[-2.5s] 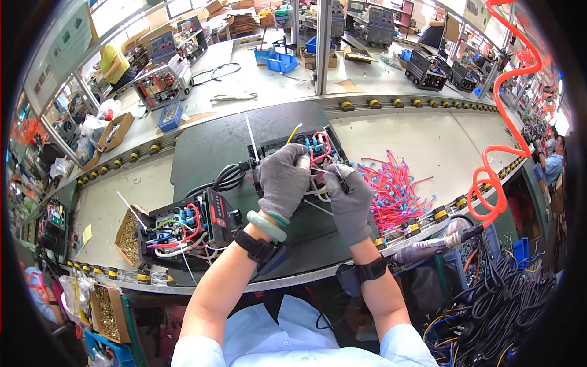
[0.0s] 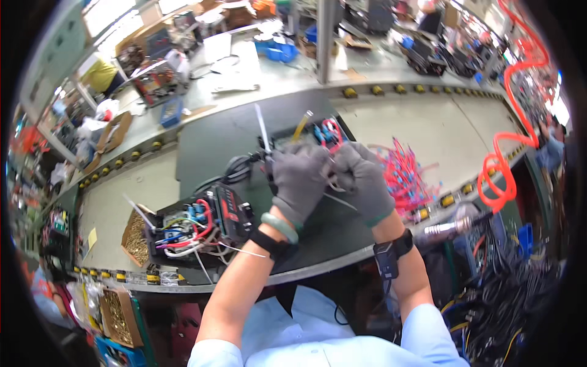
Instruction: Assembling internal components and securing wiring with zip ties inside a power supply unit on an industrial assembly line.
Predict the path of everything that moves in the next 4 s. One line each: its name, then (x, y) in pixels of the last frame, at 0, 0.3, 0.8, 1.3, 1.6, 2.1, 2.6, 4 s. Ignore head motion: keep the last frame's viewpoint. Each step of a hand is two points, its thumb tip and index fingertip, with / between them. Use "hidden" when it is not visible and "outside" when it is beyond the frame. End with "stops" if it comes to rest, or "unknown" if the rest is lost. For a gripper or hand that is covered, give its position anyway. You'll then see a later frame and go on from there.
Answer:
black open-end wrench: hidden (374, 206) (374, 206) (339, 247) (320, 153) (279, 190) (270, 203) (268, 197)
white zip tie: (330, 179) (321, 170) (338, 199) stops
left hand: (330, 162)/(328, 154) (314, 158)/(315, 148) (314, 238)/(316, 220) (327, 267)/(341, 273) (215, 145)/(218, 130) (263, 164)/(257, 165) (267, 183)/(267, 178) (275, 182)/(271, 178)
right hand: (347, 148)/(344, 162) (334, 194)/(334, 195) (398, 285)/(403, 280) (343, 243)/(344, 238) (301, 150)/(289, 151) (269, 190)/(265, 188) (281, 233)/(267, 219) (255, 135)/(249, 131)

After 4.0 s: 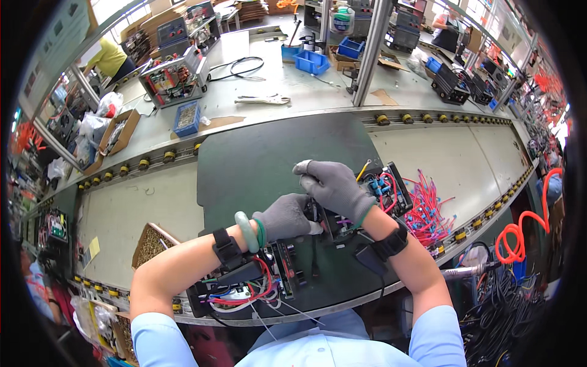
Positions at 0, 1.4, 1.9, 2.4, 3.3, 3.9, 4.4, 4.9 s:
black open-end wrench: (315, 240) (315, 229) (320, 203) (310, 160) (261, 274) (197, 222) (204, 233) (245, 230)
black power supply unit with yellow lead: (367, 204) (362, 199) (355, 207) (355, 204) (340, 232) stops
black power supply unit with red panel: (246, 280) (246, 280) (246, 280) (246, 280) (246, 280) (245, 278) (254, 274) (272, 261)
bundled black power cord: (172, 273) (172, 273) (172, 273) (172, 273) (163, 272) (159, 271) (161, 270) (174, 261)
left hand: (324, 228)/(316, 220) (299, 206)/(299, 196) (305, 206)/(298, 203) (308, 209)/(303, 200) (175, 301)/(166, 280) (196, 279)/(195, 270) (203, 284)/(203, 270) (218, 280)/(213, 267)
right hand: (306, 177)/(298, 170) (307, 256)/(300, 250) (336, 170)/(318, 166) (292, 147)/(292, 152) (278, 212)/(256, 216) (174, 191)/(181, 204) (202, 218)/(206, 218) (229, 230)/(230, 234)

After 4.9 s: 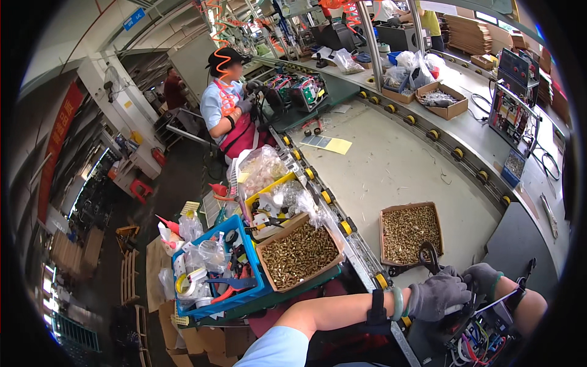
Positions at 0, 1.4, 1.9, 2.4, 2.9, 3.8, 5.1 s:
black open-end wrench: (473, 294) hidden hidden (422, 326) hidden hidden hidden
black power supply unit with red panel: (477, 338) (474, 357) (473, 353) (477, 339) (299, 142) stops
bundled black power cord: (429, 259) (434, 261) (433, 266) (429, 261) (438, 264) (498, 289) (468, 257)
left hand: (444, 312)/(457, 302) (467, 291)/(477, 280) (467, 296)/(473, 286) (455, 284)/(474, 273) (426, 263)/(433, 257) (509, 269)/(517, 265) (456, 226)/(458, 226)
right hand: (465, 280)/(463, 283) (480, 253)/(475, 256) (398, 341)/(401, 336) (366, 354)/(370, 349) unknown

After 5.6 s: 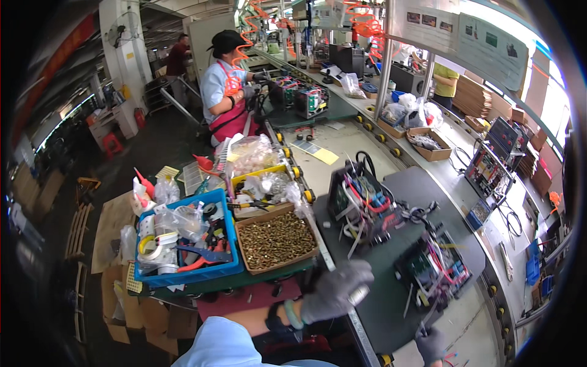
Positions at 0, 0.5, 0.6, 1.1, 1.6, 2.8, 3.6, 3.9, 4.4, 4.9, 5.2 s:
black open-end wrench: (427, 323) (408, 331) (415, 337) (427, 342) stops
left hand: (367, 287)/(372, 276) (380, 323)/(383, 313) (384, 322)/(384, 312) (381, 319)/(375, 313) (377, 317)/(376, 309) (357, 297)/(365, 287) (371, 304)/(369, 296) (369, 304)/(369, 297) (232, 356)/(233, 355) (245, 318)/(248, 318) (227, 304)/(235, 304)
right hand: (418, 335)/(422, 331) (396, 329)/(401, 318) (401, 339)/(409, 325) outside outside (392, 357)/(393, 357) (392, 358)/(393, 358) (384, 363)/(388, 361) outside outside outside

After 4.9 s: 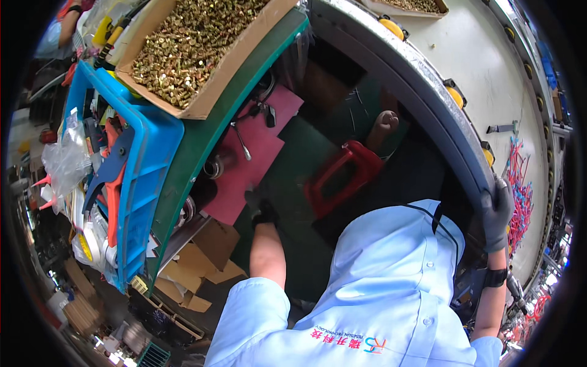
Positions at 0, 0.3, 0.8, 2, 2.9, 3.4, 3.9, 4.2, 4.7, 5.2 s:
large plastic bag of white zip ties: hidden hidden (261, 146) hidden (329, 195) (394, 197) (299, 189) (269, 194) hidden hidden
left hand: (259, 181)/(262, 177) (229, 184)/(236, 175) (219, 184)/(220, 175) (274, 190)/(272, 186) (304, 240)/(286, 192) (372, 243)/(367, 186) (309, 217)/(303, 203) (264, 203)/(258, 197) (278, 187)/(275, 180) (289, 169)/(287, 162)
right hand: (487, 193)/(494, 179) (485, 190)/(495, 175) (478, 187)/(492, 168) (492, 183)/(495, 180) (454, 188)/(472, 153) (437, 194)/(412, 183) (351, 190)/(350, 170) (420, 180)/(418, 166) (421, 211)/(418, 192) (420, 219)/(418, 200)

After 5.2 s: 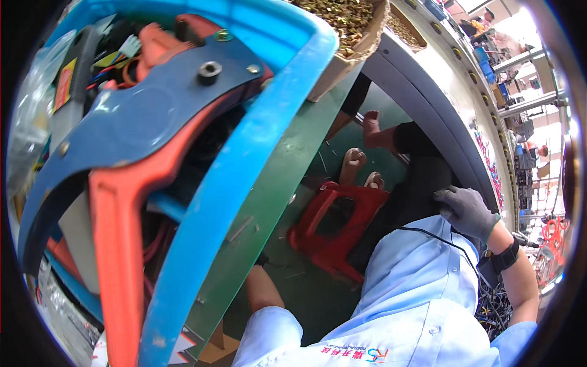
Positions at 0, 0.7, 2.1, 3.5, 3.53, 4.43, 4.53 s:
large plastic bag of white zip ties: hidden (267, 216) (402, 171) (466, 144) (468, 145) (434, 153) (436, 149)
small clear plastic bag: hidden hidden (284, 235) (344, 160) (330, 164) hidden hidden
left hand: (274, 219)/(270, 211) (274, 232)/(271, 225) (285, 228)/(281, 232) (332, 146)/(328, 145) (313, 156)/(311, 157) (373, 165)/(366, 162) (417, 172)/(409, 168)
right hand: (446, 212)/(439, 197) (446, 209)/(441, 199) (418, 189)/(400, 181) (484, 149)/(477, 142) (494, 147)/(487, 143) (467, 144)/(462, 140) (467, 142)/(462, 139)

